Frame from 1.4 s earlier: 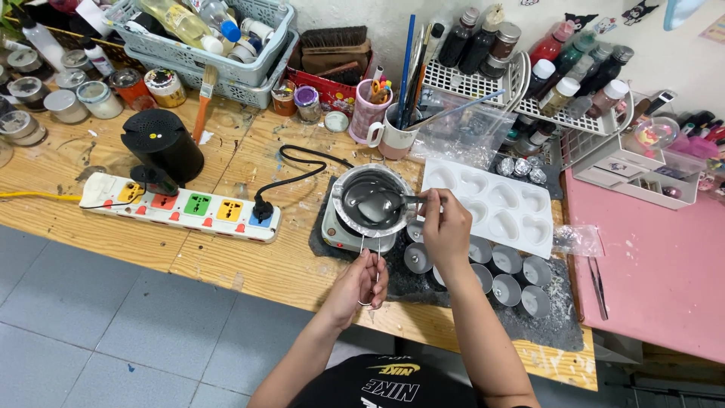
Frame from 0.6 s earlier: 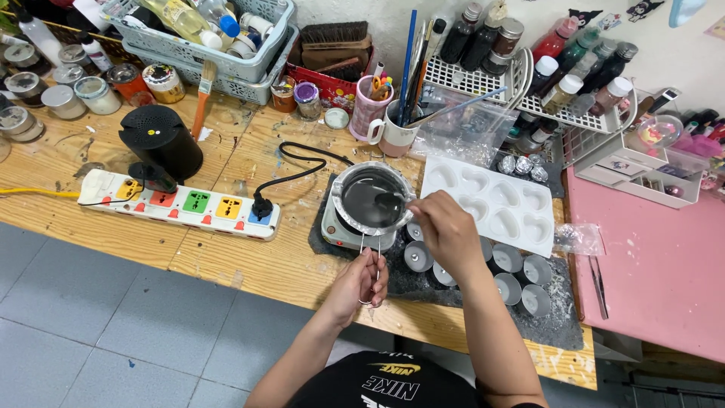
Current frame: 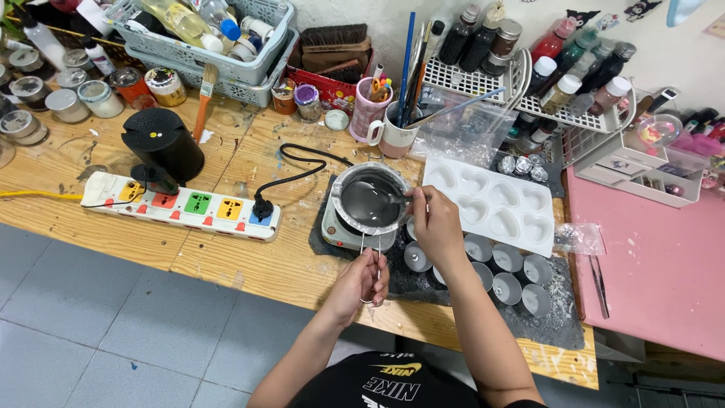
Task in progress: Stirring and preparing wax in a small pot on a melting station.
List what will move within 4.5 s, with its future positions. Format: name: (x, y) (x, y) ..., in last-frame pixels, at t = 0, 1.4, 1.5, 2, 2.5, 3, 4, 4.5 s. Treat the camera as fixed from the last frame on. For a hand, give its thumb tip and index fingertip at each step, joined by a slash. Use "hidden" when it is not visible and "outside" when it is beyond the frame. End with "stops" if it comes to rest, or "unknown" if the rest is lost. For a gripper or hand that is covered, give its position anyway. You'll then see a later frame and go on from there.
metal spoon: (404, 198) (401, 200) (407, 197) (420, 219) (425, 204) (409, 223) (414, 209) (405, 223)
right hand: (416, 192)/(411, 195) (411, 203)/(410, 203) (417, 202)/(414, 201) (449, 239)/(439, 227) (453, 234)/(445, 221) (432, 249)/(424, 232) (438, 207)/(426, 207) (421, 229)/(414, 227)

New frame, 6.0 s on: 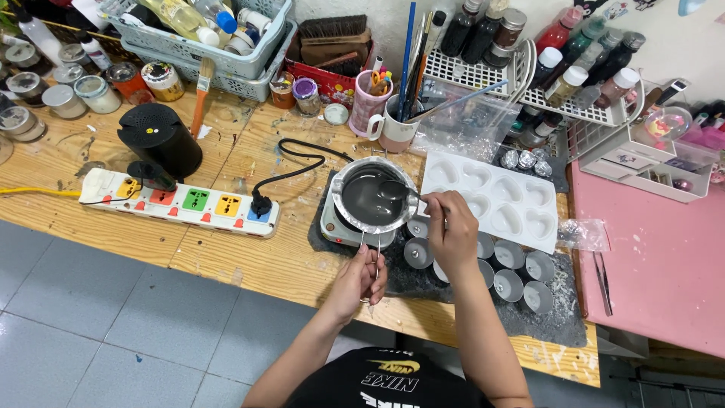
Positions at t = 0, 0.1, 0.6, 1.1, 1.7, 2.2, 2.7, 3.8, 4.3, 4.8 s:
metal spoon: (415, 195) (413, 198) (401, 193) (413, 191) (409, 201) (400, 209) (388, 204) (414, 202) (405, 210) (398, 215)
right hand: (431, 200)/(427, 198) (426, 205)/(422, 202) (409, 197)/(408, 196) (425, 195)/(424, 194) (427, 191)/(418, 195) (412, 206)/(404, 208) (405, 222)/(404, 212) (437, 205)/(427, 201) (425, 206)/(415, 206) (413, 226)/(408, 221)

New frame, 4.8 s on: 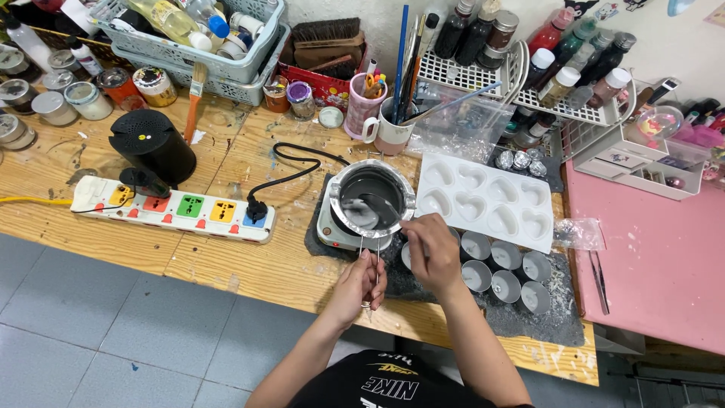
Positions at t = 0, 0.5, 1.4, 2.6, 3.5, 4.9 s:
metal spoon: (394, 216) (381, 227) (408, 209) (391, 206) (407, 212) (402, 197)
right hand: (410, 227)/(405, 222) (397, 246)/(392, 237) (425, 213)/(417, 210) (410, 211)/(403, 207) (431, 204)/(419, 207) (418, 209)/(412, 203)

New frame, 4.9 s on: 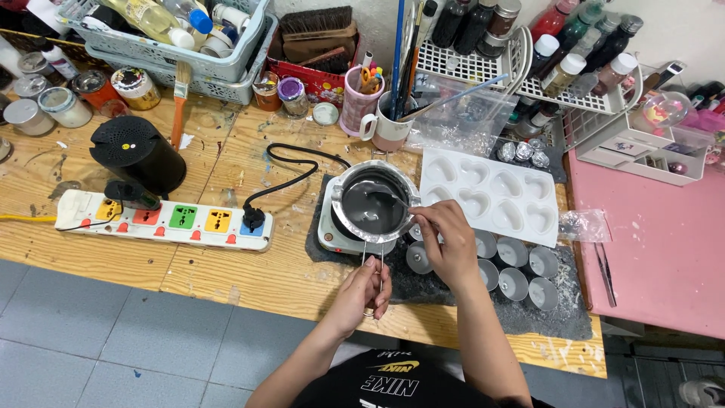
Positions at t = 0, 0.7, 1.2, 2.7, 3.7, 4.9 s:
metal spoon: (401, 204) (409, 208) (394, 227) (404, 206) stops
right hand: (418, 216)/(412, 210) (439, 207)/(427, 206) (412, 230)/(407, 228) (418, 221)/(415, 215) (416, 223)/(414, 218) (424, 196)/(417, 199)

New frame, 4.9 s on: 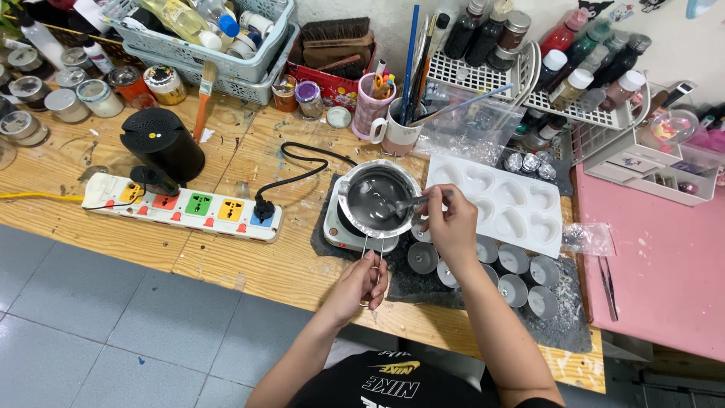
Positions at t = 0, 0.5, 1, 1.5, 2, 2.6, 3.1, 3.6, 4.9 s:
metal spoon: (413, 202) (400, 209) (413, 209) (423, 211) (413, 210) (412, 222) (412, 212) (429, 210) (417, 210)
right hand: (431, 192)/(424, 195) (410, 218)/(409, 214) (428, 225)/(427, 219) (433, 227)/(430, 222) (422, 229)/(421, 220) (422, 236)/(419, 227) (417, 235)/(417, 219) (426, 233)/(428, 221) (422, 235)/(421, 226)

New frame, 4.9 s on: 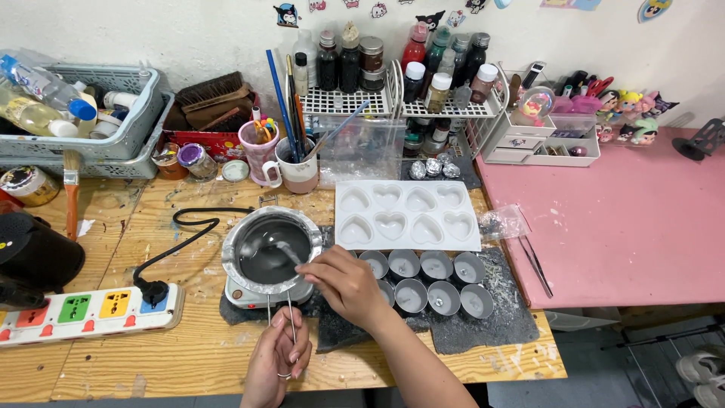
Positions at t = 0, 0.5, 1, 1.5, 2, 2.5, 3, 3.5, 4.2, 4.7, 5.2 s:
metal spoon: (290, 254) (304, 252) (310, 248) (303, 259) (319, 243) (307, 245) (307, 245) (305, 248) (301, 251) (277, 253) (274, 265)
gray tealight cup with wick: (336, 296) (336, 296) (336, 296) (336, 296) (336, 296) (336, 297) (325, 289) (258, 256) (221, 271) (221, 271) hidden
left hand: (277, 313)/(298, 326) (278, 314)/(299, 326) (283, 315)/(303, 326) (284, 315)/(305, 326) (285, 316)/(304, 326) (279, 314)/(300, 321) (281, 316)/(305, 318) (283, 321)/(308, 314) (285, 321)/(308, 318) stops
right hand: (306, 279)/(301, 269) (312, 271)/(310, 262) (323, 264)/(321, 259) (328, 257)/(323, 259) (339, 247)/(335, 230) (340, 322)/(341, 309) (349, 301)/(349, 295) (282, 269)/(282, 264) (324, 237)/(317, 235) (312, 257)/(304, 253) (298, 269)/(294, 265)

